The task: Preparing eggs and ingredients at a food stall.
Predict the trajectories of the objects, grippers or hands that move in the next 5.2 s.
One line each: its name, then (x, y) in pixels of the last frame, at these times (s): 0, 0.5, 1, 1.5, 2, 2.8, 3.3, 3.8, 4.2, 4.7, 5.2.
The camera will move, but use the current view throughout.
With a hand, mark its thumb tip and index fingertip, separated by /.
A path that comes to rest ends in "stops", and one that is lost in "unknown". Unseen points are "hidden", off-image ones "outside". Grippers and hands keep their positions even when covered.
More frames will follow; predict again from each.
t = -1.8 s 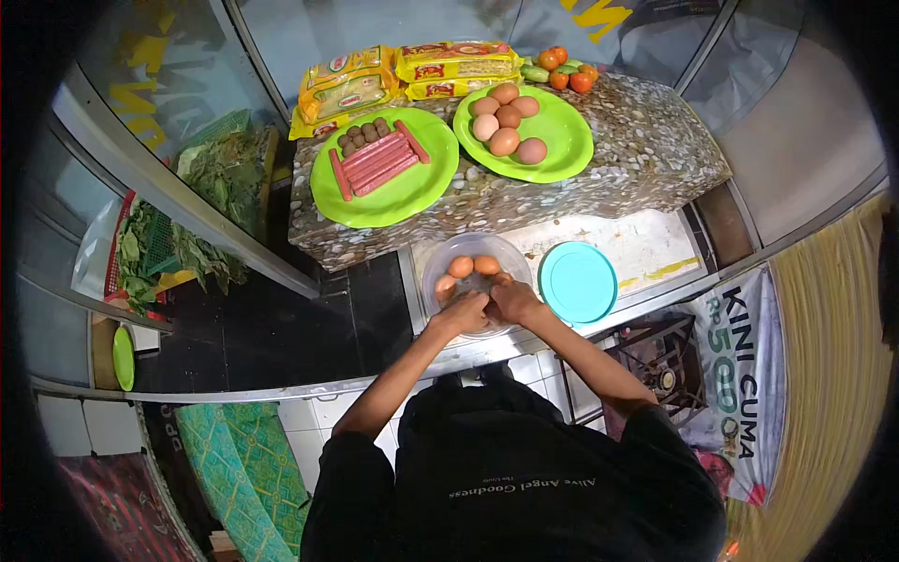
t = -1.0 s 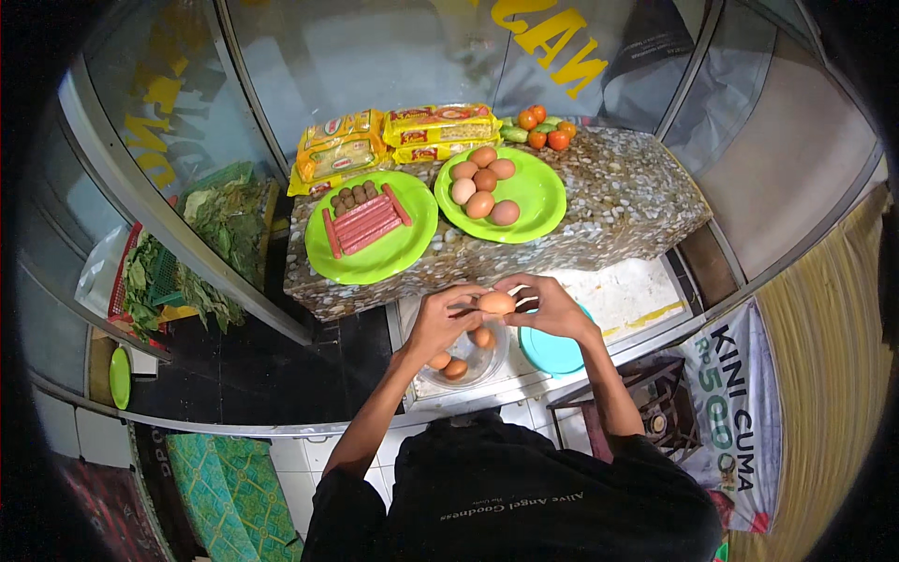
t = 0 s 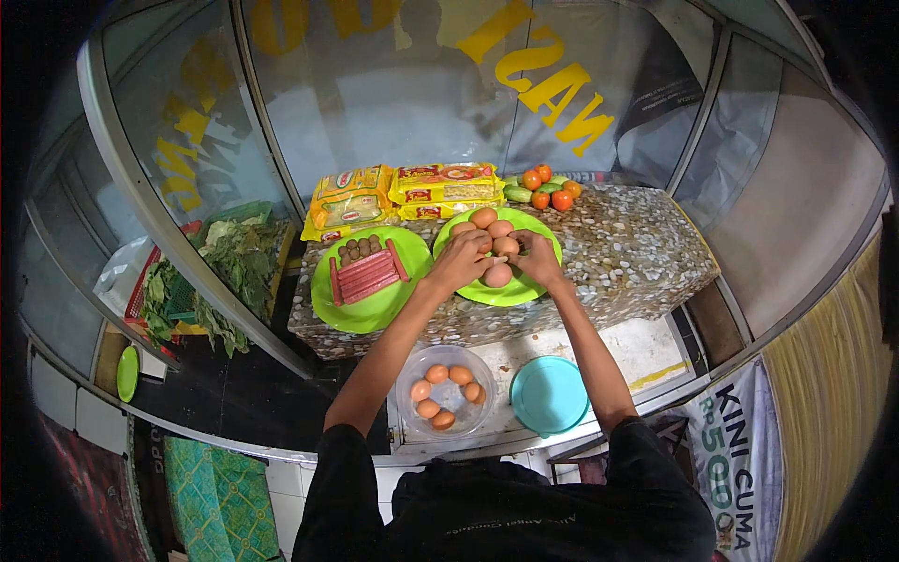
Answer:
brown egg: (442, 419) (442, 419) (442, 419) (442, 419) (442, 419) (467, 383) (515, 303) (532, 220) (513, 219) stops
left hand: (492, 261)/(489, 242) (495, 262)/(488, 246) (490, 256)/(483, 232) (467, 302)/(467, 281) (446, 403)/(445, 395) (461, 396)/(468, 375) (512, 313)/(511, 291) (504, 233)/(495, 220) stops
right hand: (505, 257)/(511, 237) (506, 258)/(515, 244) (515, 256)/(520, 246) (512, 293)/(513, 280) (454, 414)/(455, 404) (467, 402)/(473, 378) (519, 321)/(525, 290) (525, 229)/(533, 210) (518, 229)/(518, 211) (514, 233)/(512, 212) (522, 234)/(518, 211)

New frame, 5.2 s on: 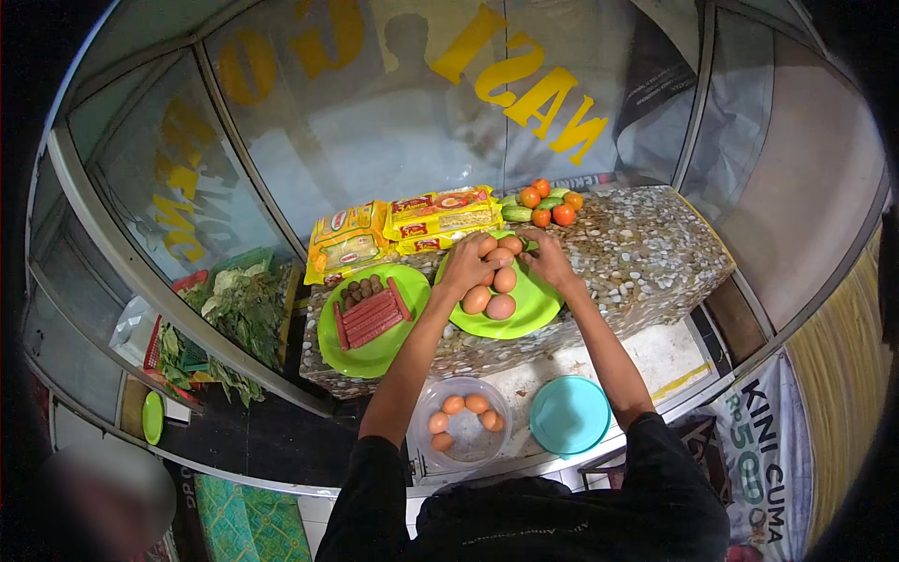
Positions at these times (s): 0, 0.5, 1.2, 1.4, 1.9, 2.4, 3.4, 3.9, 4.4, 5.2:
brown egg: (442, 441) (442, 441) (442, 441) (441, 442) (452, 434) (477, 388) (534, 295) (526, 261) stops
left hand: (506, 260)/(492, 248) (494, 282)/(491, 259) (446, 430)/(449, 425) (445, 433)/(446, 426) (454, 447)/(453, 431) (488, 402)/(479, 376) (531, 306)/(517, 281) (516, 282)/(511, 261) (514, 282)/(508, 257) (476, 363)/(474, 344)
right hand: (526, 255)/(519, 232) (519, 279)/(517, 256) (461, 442)/(456, 425) (459, 449)/(455, 435) (466, 437)/(468, 431) (494, 390)/(488, 375) (540, 307)/(542, 286) (524, 269)/(534, 253) (527, 271)/(534, 249) (514, 342)/(515, 318)

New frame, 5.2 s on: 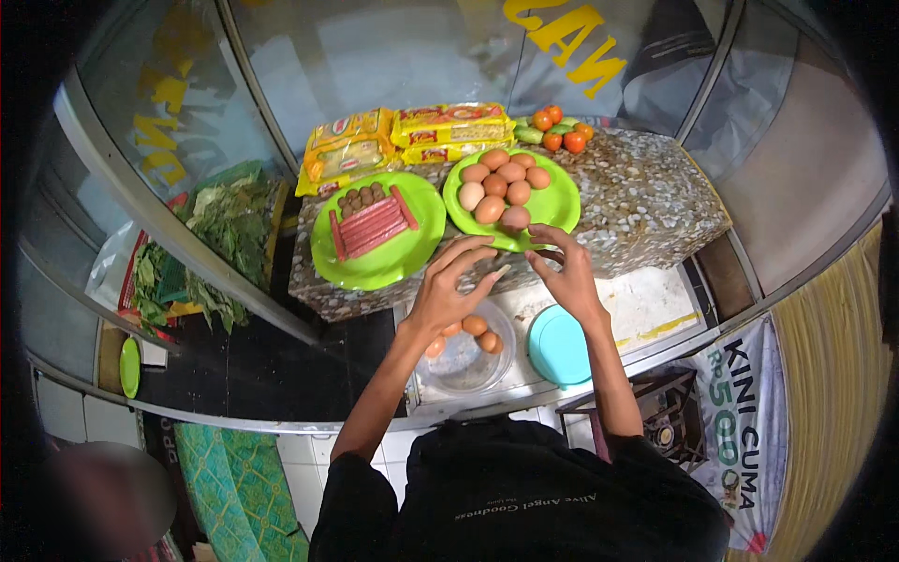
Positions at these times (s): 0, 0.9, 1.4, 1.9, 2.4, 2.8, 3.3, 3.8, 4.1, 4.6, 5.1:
brown egg: (434, 346) (429, 338) (468, 328) (533, 276) (551, 200) (540, 197) stops
left hand: (492, 274)/(492, 253) (445, 354)/(445, 342) (468, 347)/(462, 318) (523, 286)/(524, 261) (536, 204)/(532, 187) (524, 209)/(518, 191) (523, 206)/(516, 196) (524, 214)/(517, 195) (510, 234)/(509, 217) (471, 330)/(471, 323) (481, 364)/(478, 347)
right hand: (529, 256)/(531, 231) (455, 355)/(446, 342) (471, 348)/(465, 317) (529, 297)/(536, 260) (547, 217)/(555, 192) (542, 209)/(549, 192) (542, 212)/(551, 188) (551, 221)/(557, 197) (539, 245)/(546, 224) (490, 337)/(483, 319) (483, 342)/(490, 336)

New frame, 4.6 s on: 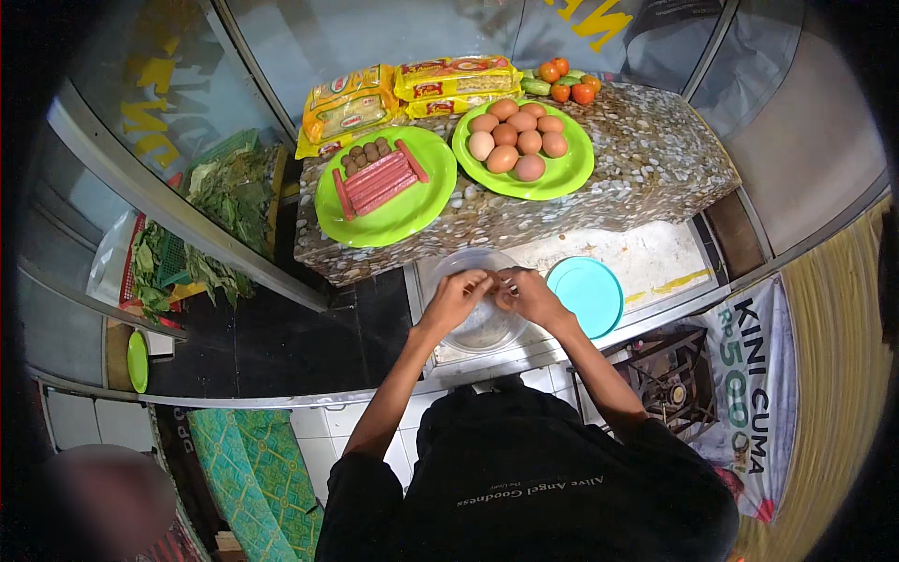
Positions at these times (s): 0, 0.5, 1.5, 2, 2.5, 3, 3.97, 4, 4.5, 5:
brown egg: (503, 299) (509, 282) (525, 233) (569, 183) (564, 167) (556, 166) stops
left hand: (486, 286)/(485, 279) (496, 322)/(492, 305) (526, 258)/(516, 221) (561, 198)/(551, 173) (552, 179)/(545, 166) (528, 184)/(530, 159) (521, 187)/(522, 160) (522, 187)/(522, 160) (523, 187)/(519, 161) (519, 186)/(514, 158)
right hand: (506, 292)/(498, 274) (497, 299)/(503, 293) (533, 245)/(534, 215) (566, 214)/(576, 171) (559, 188)/(566, 155) (556, 184)/(562, 153) (558, 184)/(558, 155) (558, 183)/(557, 155) (557, 179)/(556, 156) (556, 175)/(567, 142)

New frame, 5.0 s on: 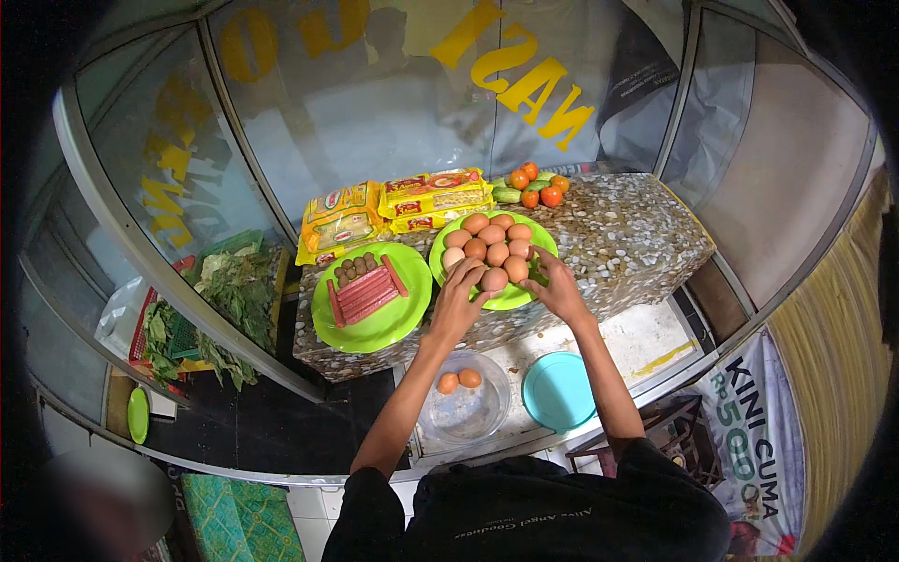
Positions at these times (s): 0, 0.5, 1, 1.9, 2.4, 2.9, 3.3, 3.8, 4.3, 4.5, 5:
brown egg: (469, 378) (469, 378) (469, 378) (469, 378) (468, 381) (466, 384) (478, 372) (531, 314) (541, 262) stops
left hand: (490, 294)/(484, 269) (488, 294)/(478, 264) (488, 292)/(478, 264) (471, 329)/(463, 308) (454, 388)/(454, 378) (460, 388)/(463, 377) (479, 381)/(477, 367) (529, 324)/(519, 306) (528, 289)/(522, 257) (525, 285)/(519, 257) (521, 283)/(517, 258)
right hand: (524, 281)/(533, 248) (528, 246)/(539, 224) (521, 242)/(523, 227) (522, 294)/(522, 266) (472, 388)/(465, 373) (472, 387)/(473, 377) (476, 392)/(483, 363) (530, 337)/(540, 300) (542, 275)/(549, 249) stops

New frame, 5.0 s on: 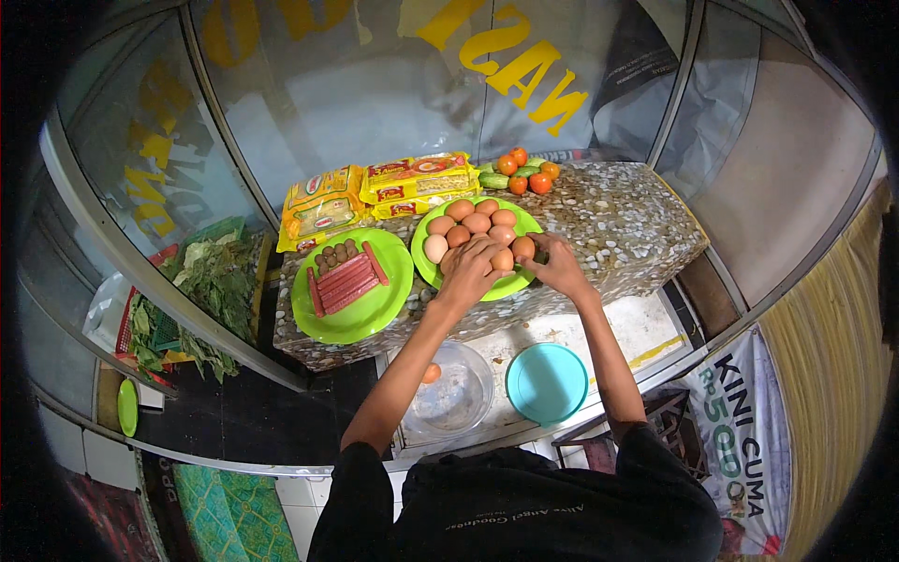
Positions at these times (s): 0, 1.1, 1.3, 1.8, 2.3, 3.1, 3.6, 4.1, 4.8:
brown egg: (431, 372) (431, 372) (431, 372) (431, 372) (441, 373) (499, 342) (545, 248) (525, 226) (521, 228)
left hand: (506, 273)/(503, 246) (504, 276)/(497, 246) (482, 283)/(474, 259) (426, 365)/(423, 360) (432, 388)/(437, 374) (493, 352)/(487, 332) (524, 265)/(519, 245) (526, 247)/(511, 223) (526, 249)/(506, 228)
right hand: (522, 261)/(532, 238) (526, 263)/(533, 233) (530, 274)/(537, 242) (456, 366)/(447, 351) (447, 389)/(439, 363) (500, 360)/(503, 327) (549, 260)/(550, 235) (527, 233)/(531, 216) (526, 233)/(529, 217)

